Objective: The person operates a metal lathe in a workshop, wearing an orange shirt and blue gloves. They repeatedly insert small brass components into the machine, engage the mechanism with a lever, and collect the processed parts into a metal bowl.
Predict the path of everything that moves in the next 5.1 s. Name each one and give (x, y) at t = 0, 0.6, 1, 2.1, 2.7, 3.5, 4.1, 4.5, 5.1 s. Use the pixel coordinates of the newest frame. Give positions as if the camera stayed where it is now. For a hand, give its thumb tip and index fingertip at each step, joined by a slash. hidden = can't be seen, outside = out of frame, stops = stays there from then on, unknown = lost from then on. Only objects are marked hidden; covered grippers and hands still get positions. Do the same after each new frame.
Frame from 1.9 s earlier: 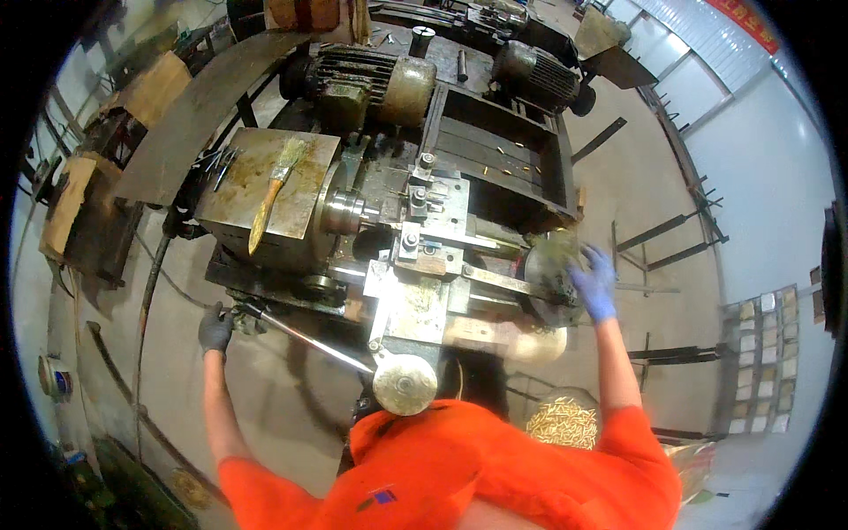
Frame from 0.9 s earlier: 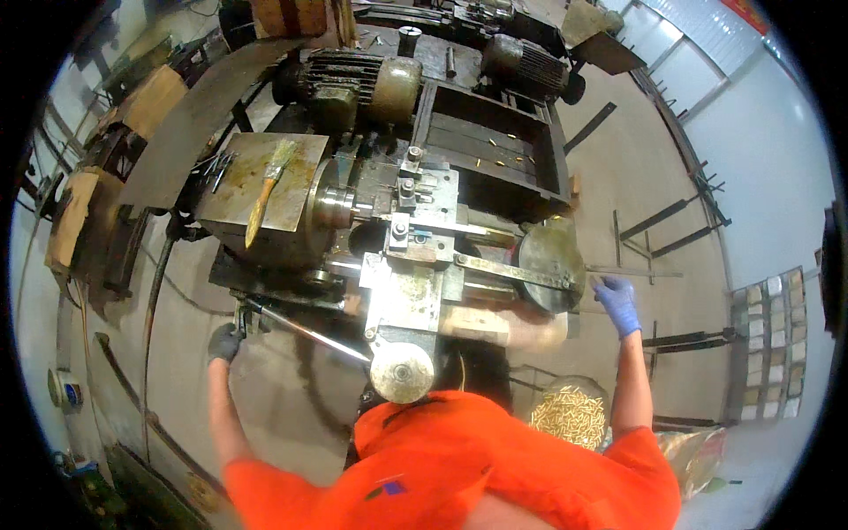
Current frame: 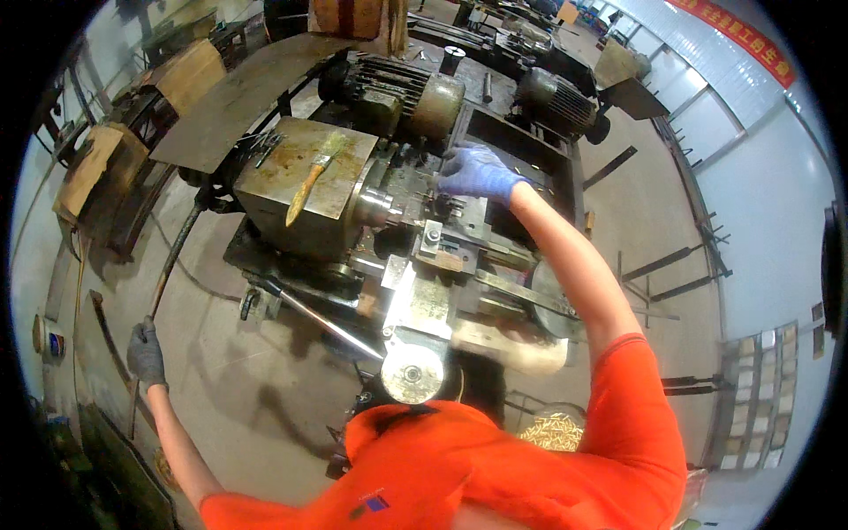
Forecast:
small brass part: (401, 212) (401, 212) (402, 215) (458, 302) (492, 330) (488, 342) (498, 339) stops
long steel pipe lever: (163, 281) (163, 282) (156, 278) (199, 317) stops
left hand: (146, 318)/(142, 326) (147, 317)/(144, 329) (140, 311)/(138, 322) (421, 286)/(415, 302) (488, 317)/(475, 343) (480, 354)/(488, 344) (479, 337)/(491, 336) (479, 333)/(485, 340) (486, 333)/(489, 333)
right hand: (435, 183)/(450, 171) (406, 148)/(411, 136) (401, 215)/(416, 197) (455, 336)/(459, 318) (484, 353)/(481, 342) (484, 382)/(487, 354) (492, 368)/(500, 353) (493, 363)/(502, 349) (496, 361)/(502, 346)

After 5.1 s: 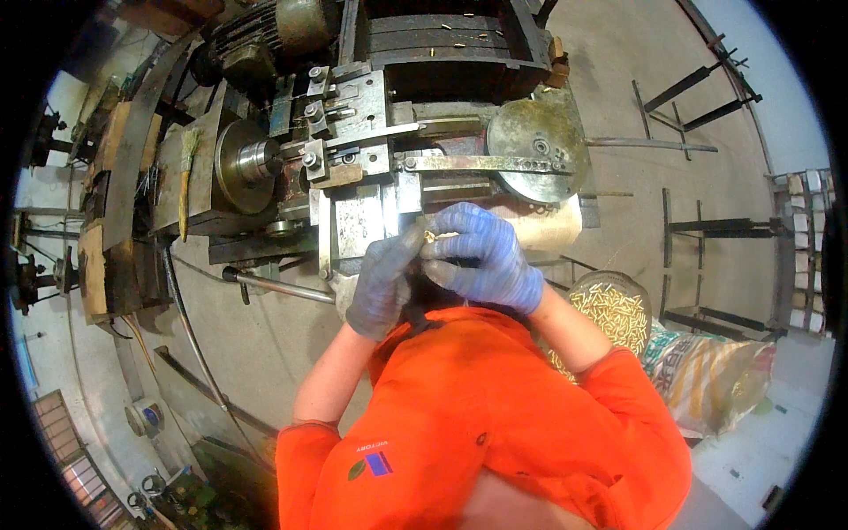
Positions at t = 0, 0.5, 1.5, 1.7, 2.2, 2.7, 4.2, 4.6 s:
small brass part: (431, 237) (426, 230) (413, 244) (416, 248) hidden hidden (406, 273) (410, 262)
left hand: (414, 242)/(429, 236) (406, 228)/(431, 226) (398, 249)/(416, 240) (341, 286)/(338, 267) (348, 297)/(361, 277) (351, 296)/(357, 277) (393, 280)/(410, 236) (395, 275)/(413, 235)
right hand: (429, 275)/(432, 255) (425, 269)/(426, 245) (414, 282)/(412, 254) (431, 282)/(429, 257) (440, 283)/(442, 266) (446, 281)/(448, 266) (414, 325)/(408, 284) (415, 317)/(410, 276)

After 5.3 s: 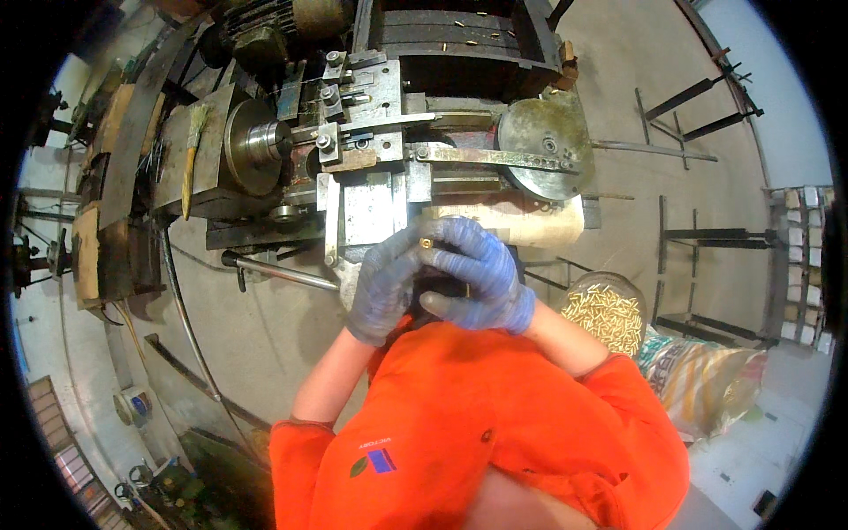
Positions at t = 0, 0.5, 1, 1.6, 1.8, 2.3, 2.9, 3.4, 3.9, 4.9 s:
wooden-handled paintbrush: (192, 159) (192, 159) (192, 159) (196, 164) (258, 146) (275, 119) (309, 96) (300, 86) (189, 143) hidden
small brass part: (427, 244) (429, 228) (484, 39) hidden hidden hidden hidden hidden hidden hidden
left hand: (423, 253)/(441, 232) (407, 251)/(430, 233) (216, 253)/(199, 229) (196, 201)/(185, 189) (240, 168)/(239, 161) (281, 133)/(278, 136) (307, 99)/(303, 102) (276, 90)/(276, 93) (183, 175)/(178, 169) (165, 216)/(160, 211)
right hand: (427, 300)/(427, 256) (429, 283)/(427, 239) (487, 48)/(501, 30) (510, 226)/(514, 213) (519, 217)/(521, 205) (521, 223)/(524, 215) (527, 228)/(530, 221) (526, 227)/(530, 219) (549, 236)/(554, 230) (590, 290)/(594, 293)

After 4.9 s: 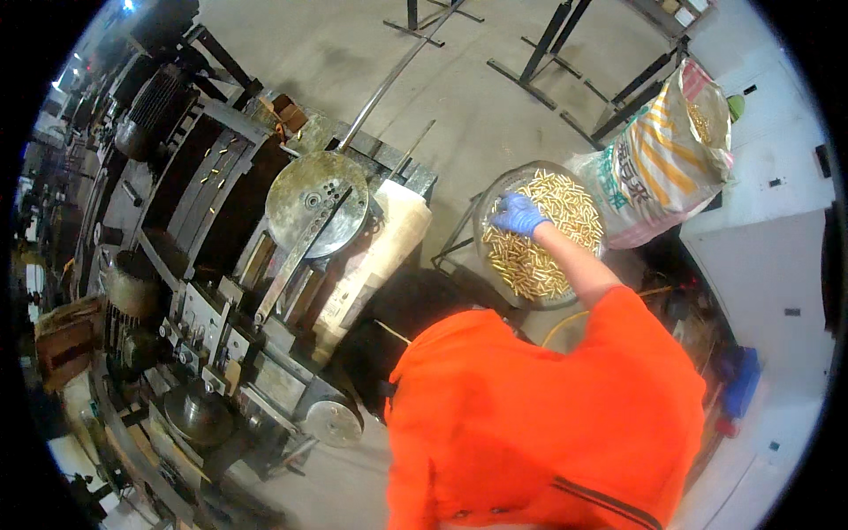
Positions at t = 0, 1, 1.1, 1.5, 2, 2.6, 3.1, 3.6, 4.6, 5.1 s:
left hand: (203, 497)/(201, 496) (250, 459)/(242, 452) (261, 445)/(253, 436) (314, 361)/(325, 351) (320, 366)/(325, 360) (302, 353)/(294, 341) (288, 385)/(297, 376) (280, 519)/(278, 517) outside outside
right hand: (491, 217)/(501, 211) (491, 210)/(497, 194) (470, 209)/(485, 197) (341, 393)/(326, 381) (345, 396)/(348, 375) (323, 393)/(329, 356) (323, 418)/(323, 393) (264, 432)/(258, 413) (229, 401)/(218, 382) (222, 406)/(208, 379)

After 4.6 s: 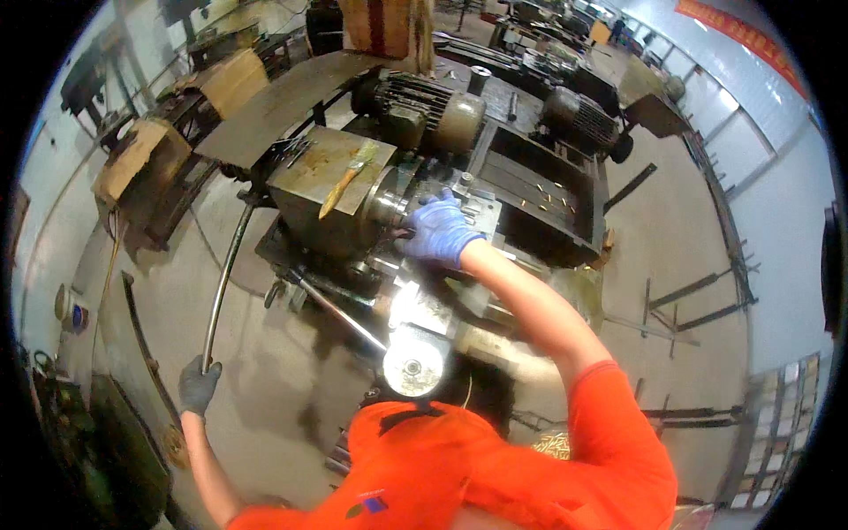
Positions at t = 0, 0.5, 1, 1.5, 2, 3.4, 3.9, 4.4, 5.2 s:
chrome lever with round hub: (341, 313) (341, 313) (341, 313) (341, 313) (341, 313) (321, 319) (323, 316) (319, 313) (310, 311)
long steel pipe lever: (220, 294) (183, 276) (181, 262) (193, 276) stops
steel crank disc with long handle: (576, 297) (576, 297) (576, 297) (576, 297) (569, 310) (563, 323) (563, 318) stops
steel lathe tool slide: (474, 215) (474, 215) (474, 215) (474, 215) (457, 239) (437, 236) (438, 233) (437, 229) (430, 227)
left hand: (217, 364)/(209, 363) (161, 333)/(160, 329) (162, 312)/(161, 310) (247, 300)/(237, 292) (262, 287)/(259, 279) (285, 252)/(286, 252) (288, 248)/(289, 248) (287, 249)/(288, 249) (282, 252)/(283, 256)
right hand: (400, 245)/(409, 230) (394, 237)/(415, 221) (390, 236)/(416, 225) (486, 277)/(503, 274) (595, 341)/(603, 339) (610, 465)/(617, 469) (606, 466)/(611, 471) (597, 470)/(602, 477) (596, 447)/(608, 448)

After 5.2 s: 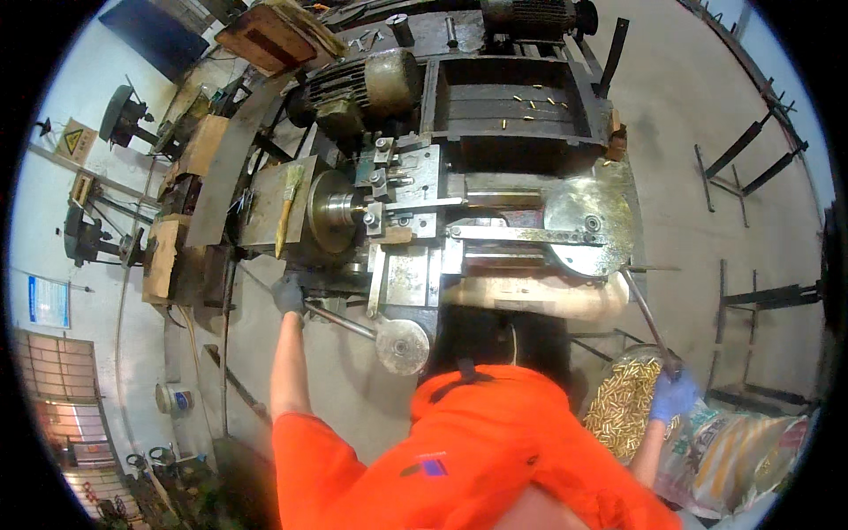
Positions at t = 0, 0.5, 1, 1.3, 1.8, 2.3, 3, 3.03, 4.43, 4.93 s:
chrome lever with round hub: (334, 318) (330, 327) (329, 380) (331, 380) (331, 379) (331, 379) (333, 376) (333, 376) (347, 368) (350, 367)
steel crank disc with long handle: (590, 225) (582, 229) (585, 244) (590, 245) (587, 239) (585, 234) (584, 231) (584, 231) (582, 224) (593, 223)
steel lathe tool slide: (404, 195) (407, 198) (405, 227) (410, 226) (405, 225) (407, 222) (407, 220) (407, 219) (408, 218) (413, 215)
left hand: (296, 276)/(300, 278) (291, 298)/(295, 302) (290, 371)/(291, 369) (293, 372)/(293, 372) (293, 371)/(292, 371) (293, 371)/(293, 371) (293, 372)/(293, 371) (293, 372)/(294, 371) (334, 344)/(334, 341) (337, 344)/(336, 340)
right hand: (671, 369)/(684, 368) (717, 252)/(728, 247) (735, 329)/(739, 331) (731, 349)/(736, 352) (724, 361)/(728, 368) (722, 364)/(726, 370) (718, 368)/(723, 373) (718, 368)/(723, 373) (707, 377)/(714, 383) (708, 383)/(716, 392)

